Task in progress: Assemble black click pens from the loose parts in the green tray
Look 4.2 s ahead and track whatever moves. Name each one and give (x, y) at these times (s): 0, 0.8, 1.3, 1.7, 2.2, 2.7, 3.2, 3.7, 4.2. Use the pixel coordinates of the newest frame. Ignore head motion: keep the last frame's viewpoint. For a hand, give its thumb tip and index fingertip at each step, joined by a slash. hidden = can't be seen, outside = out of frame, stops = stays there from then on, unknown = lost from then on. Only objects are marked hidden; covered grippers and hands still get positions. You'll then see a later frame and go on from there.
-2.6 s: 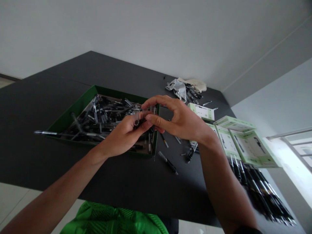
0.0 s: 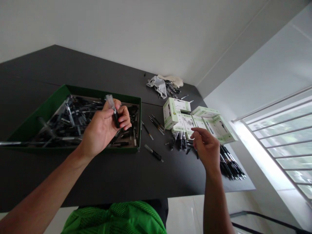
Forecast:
clear pen barrel with black grip: (114, 111) (116, 105) (54, 108) (74, 116) (65, 109) (63, 106) (95, 115) (127, 120) (136, 125)
small black pen clicker: hidden hidden hidden hidden hidden hidden (110, 92) (132, 107) (138, 117)
left hand: (119, 108)/(117, 112) (121, 108)/(123, 106) (69, 109)/(77, 107) (73, 117)/(78, 114) (66, 112)/(68, 109) (67, 109)/(71, 107) (99, 116)/(103, 113) (131, 128)/(134, 121) (140, 133)/(141, 123)
right hand: (194, 132)/(191, 130) (162, 134)/(156, 135) (100, 131)/(88, 135) (117, 135)/(117, 139) (96, 123)/(97, 127) (88, 124)/(93, 129) (107, 95)/(108, 88) (133, 106)/(132, 104) (139, 118)/(132, 113)

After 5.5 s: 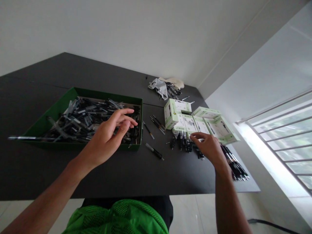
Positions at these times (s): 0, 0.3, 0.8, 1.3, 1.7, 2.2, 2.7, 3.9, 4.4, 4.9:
left hand: (133, 122)/(134, 113) (130, 120)/(132, 112) (118, 123)/(121, 120) (73, 109)/(79, 108) (75, 125)/(90, 125) (69, 115)/(87, 120) (80, 129)/(99, 132) (84, 115)/(97, 113) (104, 122)/(112, 122) (93, 118)/(96, 120)
right hand: (191, 135)/(191, 136) (188, 129)/(187, 131) (189, 128)/(188, 127) (137, 121)/(133, 122) (104, 115)/(98, 111) (109, 122)/(100, 128) (104, 117)/(101, 122) (139, 99)/(133, 103) (186, 134)/(178, 145) (153, 149)/(152, 141)

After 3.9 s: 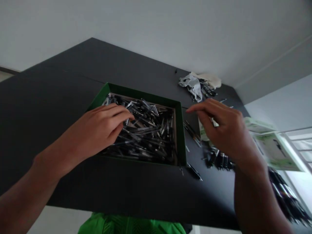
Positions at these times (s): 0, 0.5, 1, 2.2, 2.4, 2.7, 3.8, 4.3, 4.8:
slim clear and black pen: (70, 158) (70, 158) (70, 158) (70, 158) (70, 158) (70, 158) (70, 158) (70, 158) (80, 152)
black pen with clear barrel: hidden hidden hidden hidden hidden hidden hidden (151, 108) (118, 127)
left hand: (123, 121)/(134, 119) (149, 136)/(155, 134) (137, 130)/(137, 130) (165, 114)/(163, 113) (174, 114)/(173, 113) (161, 124)/(163, 127) (163, 130)/(159, 130) (155, 114)/(151, 112) (123, 128)/(125, 117)
right hand: (197, 111)/(185, 113) (273, 178)/(242, 181) (196, 170)/(192, 158) outside/(295, 115) outside unknown

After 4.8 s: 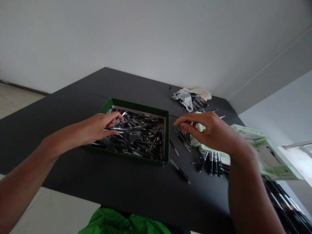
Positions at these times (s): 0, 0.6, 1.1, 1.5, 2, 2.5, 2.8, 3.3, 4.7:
black pen with clear barrel: (116, 129) (83, 132) (107, 124) (125, 118) (130, 124) (133, 129) (138, 125) (136, 121) hidden
left hand: (120, 130)/(122, 123) (97, 133)/(92, 135) (95, 136)/(84, 142) (130, 123)/(130, 119) (136, 128)/(138, 126) (139, 130)/(139, 130) (143, 126)/(144, 126) (142, 124)/(145, 121) (135, 122)/(140, 123)
right hand: (181, 126)/(173, 127) (180, 125)/(173, 125) (184, 125)/(177, 124) (193, 123)/(184, 124) (199, 125)/(188, 127) (277, 98)/(258, 104) (287, 94)/(268, 92) (205, 107)/(193, 105) (144, 144)/(131, 148)

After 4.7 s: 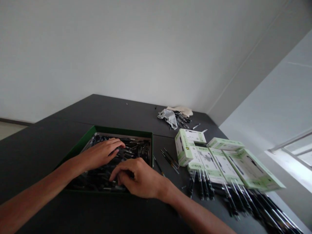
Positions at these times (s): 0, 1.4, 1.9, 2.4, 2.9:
tiny pen part: (127, 103) (127, 103) (116, 97) hidden hidden
left hand: (118, 150)/(125, 149) (105, 112)/(104, 107) (117, 103)/(117, 100) (107, 115)/(108, 111) (84, 119)/(82, 116)
right hand: (123, 176)/(109, 184) (119, 183)/(109, 187) unknown

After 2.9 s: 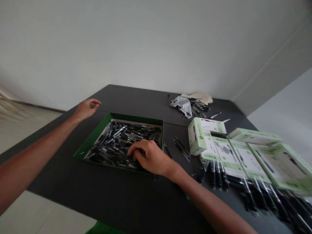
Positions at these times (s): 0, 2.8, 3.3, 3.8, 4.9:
left hand: (100, 106)/(98, 103) (131, 146)/(135, 144) (131, 144)/(134, 143) unknown

